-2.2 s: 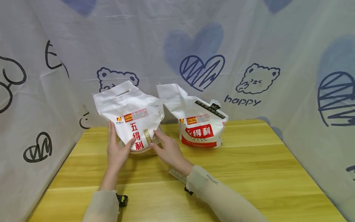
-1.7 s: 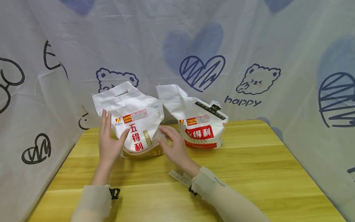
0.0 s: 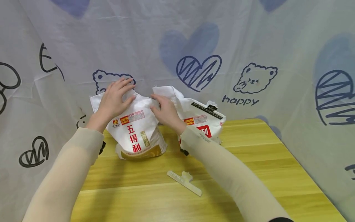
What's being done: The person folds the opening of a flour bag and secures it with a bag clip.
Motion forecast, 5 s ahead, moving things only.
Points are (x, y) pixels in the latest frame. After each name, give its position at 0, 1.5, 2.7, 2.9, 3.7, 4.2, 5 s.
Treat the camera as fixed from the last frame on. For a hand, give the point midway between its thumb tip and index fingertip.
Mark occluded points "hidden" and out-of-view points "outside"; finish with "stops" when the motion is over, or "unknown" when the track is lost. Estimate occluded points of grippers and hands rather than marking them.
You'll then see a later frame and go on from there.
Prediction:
left hand: (136, 92) (131, 98) (127, 108) (127, 103) stops
right hand: (151, 101) (152, 108) (149, 119) (148, 119) (148, 111) (148, 112) (150, 113)

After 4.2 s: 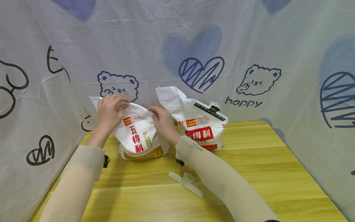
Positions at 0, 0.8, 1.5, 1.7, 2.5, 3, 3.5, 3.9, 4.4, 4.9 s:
right hand: (151, 112) (152, 113) (162, 119) (166, 123) (181, 143) (184, 155) (184, 165) (184, 171) stops

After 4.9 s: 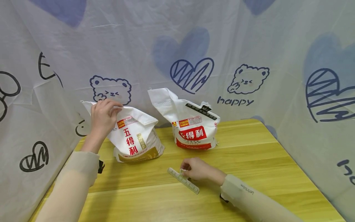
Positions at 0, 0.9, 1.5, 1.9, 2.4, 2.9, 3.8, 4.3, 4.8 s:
white bag clip: (184, 179) (183, 172) (180, 161) (176, 150) (172, 140) (168, 134) (156, 123) (148, 117) (142, 111)
right hand: (180, 170) (179, 164) (178, 153) (177, 145) (175, 137) (170, 132) (161, 121) (153, 115) (147, 108)

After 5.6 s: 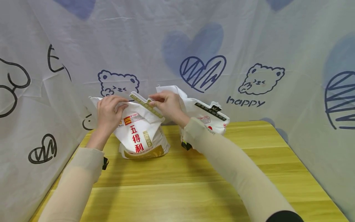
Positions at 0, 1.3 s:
right hand: (150, 101) (146, 108)

